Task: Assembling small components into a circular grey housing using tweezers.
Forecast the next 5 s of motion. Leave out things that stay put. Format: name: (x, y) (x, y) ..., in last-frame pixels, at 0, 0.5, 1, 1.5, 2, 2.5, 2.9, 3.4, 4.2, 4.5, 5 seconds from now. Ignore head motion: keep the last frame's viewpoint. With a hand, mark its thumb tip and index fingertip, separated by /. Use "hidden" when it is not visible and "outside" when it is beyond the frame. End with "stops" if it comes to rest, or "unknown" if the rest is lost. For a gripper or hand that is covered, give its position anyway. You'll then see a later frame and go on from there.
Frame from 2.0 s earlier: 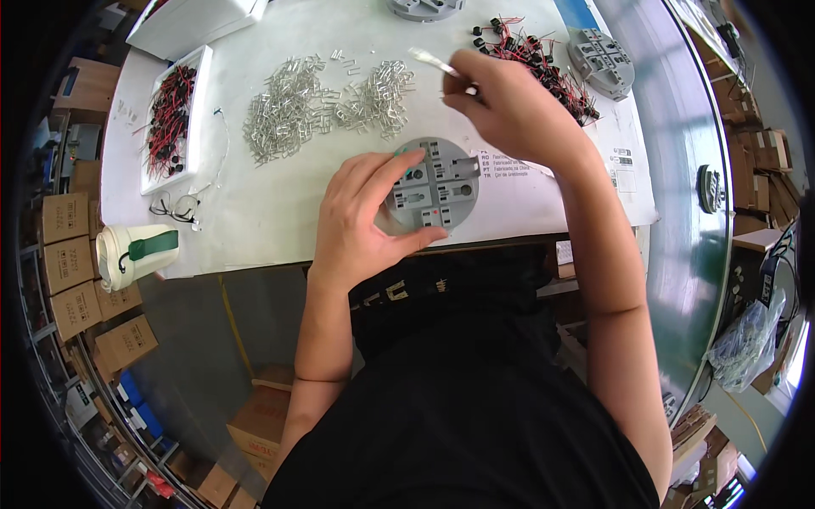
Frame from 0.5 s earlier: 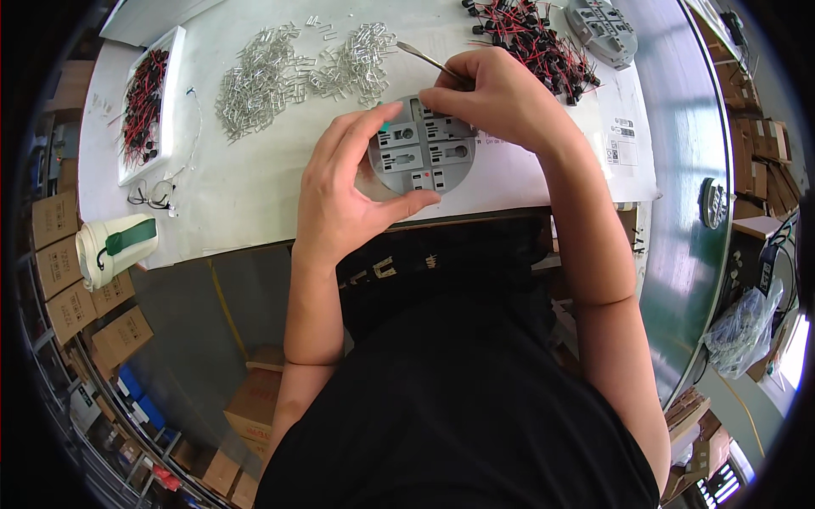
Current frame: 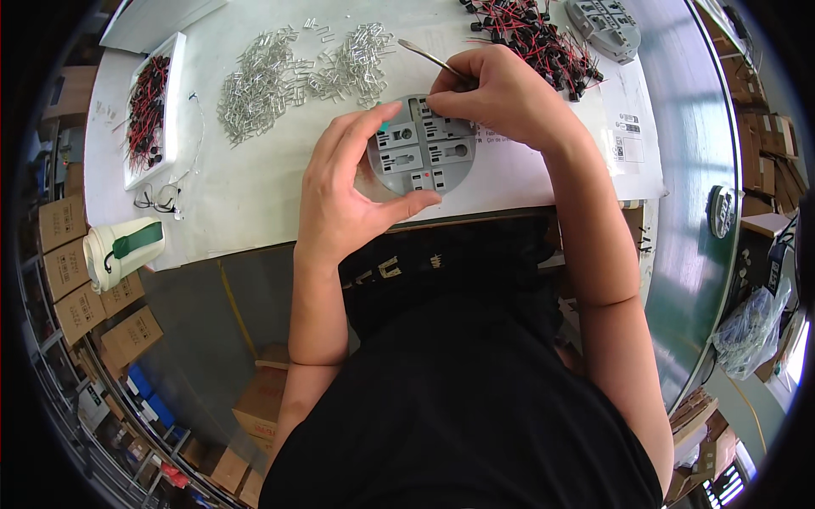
thin metal hand tool: (441, 64) (443, 58) (453, 46) outside outside (551, 40) (528, 93) (517, 124) (580, 109) (515, 156) (493, 144)
small green block: (383, 127) (376, 124) (417, 104) (423, 110) (429, 111) (425, 111) (425, 111) (425, 111) (432, 111) stops
black buzzer with red wires: hidden hidden hidden hidden (508, 11) (486, 62) (466, 112) (477, 151) stops
left hand: (432, 192)/(399, 108) (417, 169)/(385, 101) (421, 119)/(419, 94) (432, 129)/(427, 100) (443, 130)/(431, 97) (473, 103)/(438, 51) (454, 128)/(450, 118) (436, 167)/(431, 162) (466, 192)/(422, 110) stops
right hand: (433, 104)/(444, 105) (427, 81)/(438, 99) (442, 57)/(444, 85) (481, 15)/(485, 7) (508, 3)/outside (487, 69)/(485, 53) (466, 116)/(465, 92) (482, 160)/(484, 133) (504, 101)/(495, 120) (483, 162)/(478, 135) (482, 158)/(477, 138)

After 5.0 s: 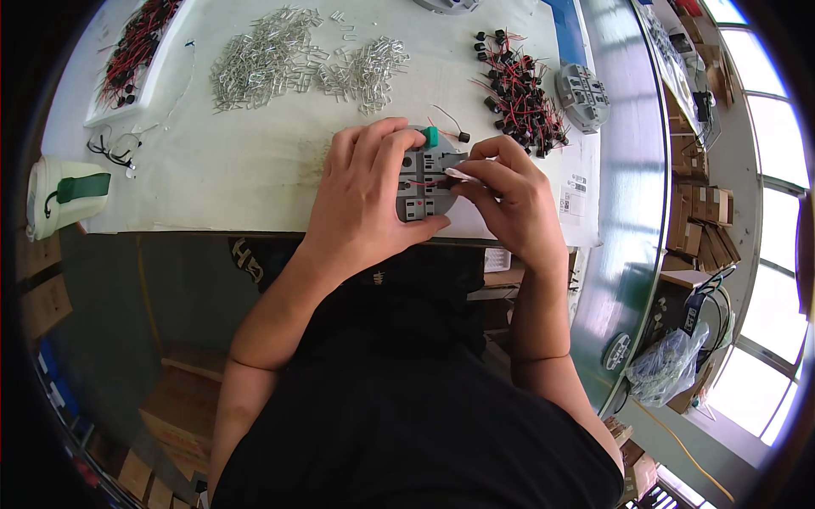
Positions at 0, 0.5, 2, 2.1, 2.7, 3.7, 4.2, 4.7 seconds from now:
thin metal hand tool: (469, 178) (459, 176) (417, 186) (417, 186) (413, 184) (404, 181) (404, 219) (508, 183)
round grey housing: (419, 176) (421, 173) (419, 174) (419, 175) (417, 175) (417, 175) (387, 157) (464, 121)
small green block: (430, 136) (433, 134) hidden hidden hidden hidden hidden (375, 139)
left hand: (428, 213)/(420, 138) (430, 210)/(420, 133) (407, 231)/(402, 122) (407, 232)/(401, 122) (410, 230)/(403, 123) (412, 232)/(400, 124) (356, 161)/(345, 118) (380, 114)/(385, 106)
right hand: (455, 188)/(457, 170) (455, 189)/(465, 176) (430, 191)/(456, 210) (430, 191)/(456, 209) (426, 189)/(453, 204) (420, 188)/(449, 204) (411, 203)/(421, 164) (482, 147)/(501, 91)

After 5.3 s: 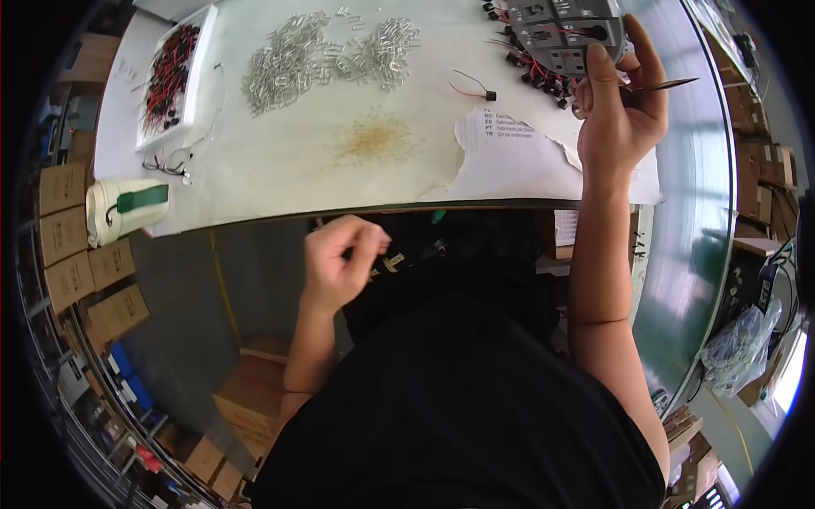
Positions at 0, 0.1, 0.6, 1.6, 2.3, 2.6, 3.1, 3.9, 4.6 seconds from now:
thin metal hand tool: (647, 88) (640, 84) (700, 84) (597, 22) (512, 169) (456, 56) (421, 57) (481, 70) (481, 69)
round grey housing: (565, 29) (555, 32) (603, 19) (723, 181) stops
round grey housing: hidden hidden hidden (598, 28) (442, 140) (432, 132) (437, 142) (450, 145) (450, 145)
small green block: (438, 216) (423, 219) (413, 192) (388, 128) (333, 114) (423, 143) (431, 153) (444, 147) (439, 145)
black buzzer with red wires: (596, 32) (586, 32) (638, 24) hidden hidden hidden hidden hidden hidden
left hand: (378, 230)/(377, 239) (406, 225)/(401, 228) (402, 221)/(398, 194) (393, 130)/(393, 114) (360, 128)/(350, 97) (421, 151)/(428, 120) (431, 162)/(438, 129) (437, 155)/(441, 131) (436, 154)/(439, 129)
right hand: (595, 52)/(623, 24) (587, 51)/(614, 22) (663, 47)/(677, 25) (585, 41)/(595, 40) (513, 149)/(505, 135) (451, 77)/(446, 67) (435, 84)/(438, 69) (469, 113)/(477, 93) (458, 109)/(477, 104)

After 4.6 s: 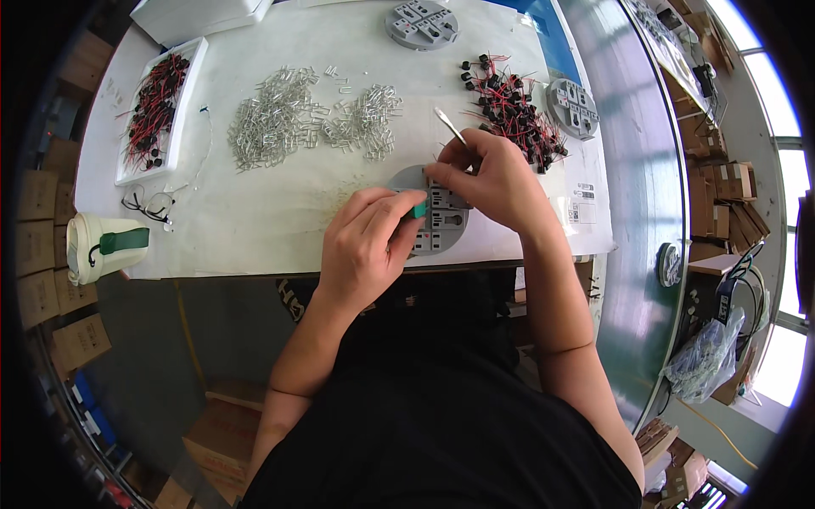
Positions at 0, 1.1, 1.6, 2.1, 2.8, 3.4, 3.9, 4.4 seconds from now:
thin metal hand tool: (457, 135) (440, 148) (444, 147) (472, 168) (525, 186) (521, 205) (463, 215) (455, 212)
small green block: (418, 210) (419, 207) (421, 204) (424, 177) (435, 174) stops
black buzzer with red wires: hidden hidden hidden (465, 176) (468, 210) (462, 210) (448, 218) (452, 214)
left hand: (413, 217)/(419, 195) (415, 216)/(419, 195) (414, 214)/(418, 194) (425, 188)/(432, 160) (449, 214)/(450, 173) (444, 215)/(445, 204) (430, 220)/(422, 212) (433, 216)/(427, 202)
right hand: (434, 173)/(451, 168) (442, 181)/(451, 183) (439, 185)/(451, 184) (466, 183)/(469, 165) (470, 213)/(464, 196) (457, 225)/(462, 200) (464, 224)/(458, 208) (467, 214)/(461, 205)

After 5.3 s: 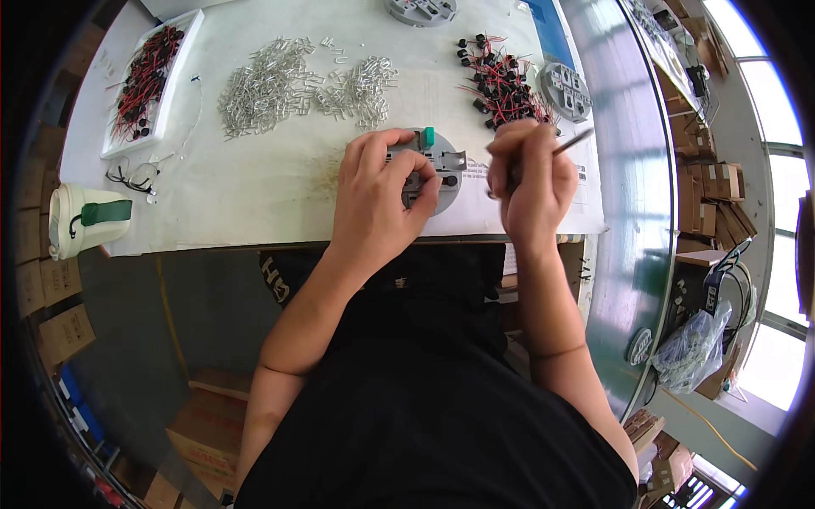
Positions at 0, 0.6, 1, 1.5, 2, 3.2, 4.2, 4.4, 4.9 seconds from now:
thin metal hand tool: (555, 151) (598, 159) (444, 172) (439, 176) (438, 175) (429, 172) (426, 174) (431, 173) (440, 181)
round grey housing: (423, 172) (441, 165) (435, 151) (444, 163) (445, 161) (448, 171) (443, 168) (444, 167) (444, 181)
left hand: (426, 185)/(419, 173) (446, 206)/(447, 114) (420, 218)/(399, 125) (436, 223)/(413, 125) (440, 220)/(411, 125) (441, 228)/(410, 131) (440, 227)/(411, 133) (440, 226)/(412, 134) (433, 230)/(412, 125)
right hand: (503, 140)/(490, 167) (632, 152)/(544, 151) (457, 171)/(482, 184) (450, 180)/(475, 192) (453, 183)/(481, 198) (443, 175)/(466, 184) (441, 179)/(469, 192) (445, 180)/(471, 193) (449, 182)/(475, 193)

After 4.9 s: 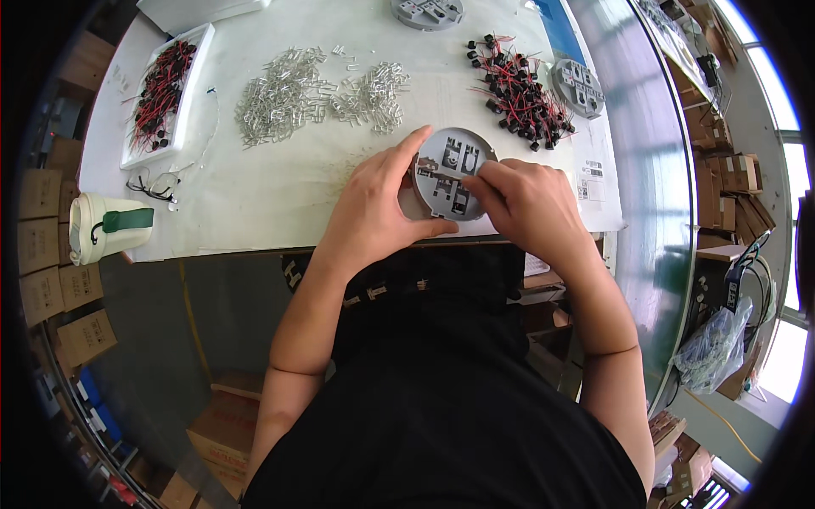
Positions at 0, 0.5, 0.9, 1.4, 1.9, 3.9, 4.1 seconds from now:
thin metal hand tool: (457, 179) (448, 170) (461, 187) (701, 169) (588, 102) (457, 45) (449, 52)
round grey housing: (456, 174) (458, 156) (480, 167) (684, 155) (707, 214) stops
left hand: (452, 228)/(427, 124) (452, 223)/(427, 123) (416, 197)/(417, 146) (400, 171)/(404, 152) (419, 180)/(417, 162) unknown
right hand: (466, 180)/(493, 191) (462, 178)/(488, 189) (456, 218)/(464, 188) (690, 167)/(697, 169) (585, 114)/(590, 106) (442, 73)/(455, 77) (438, 82)/(448, 78)

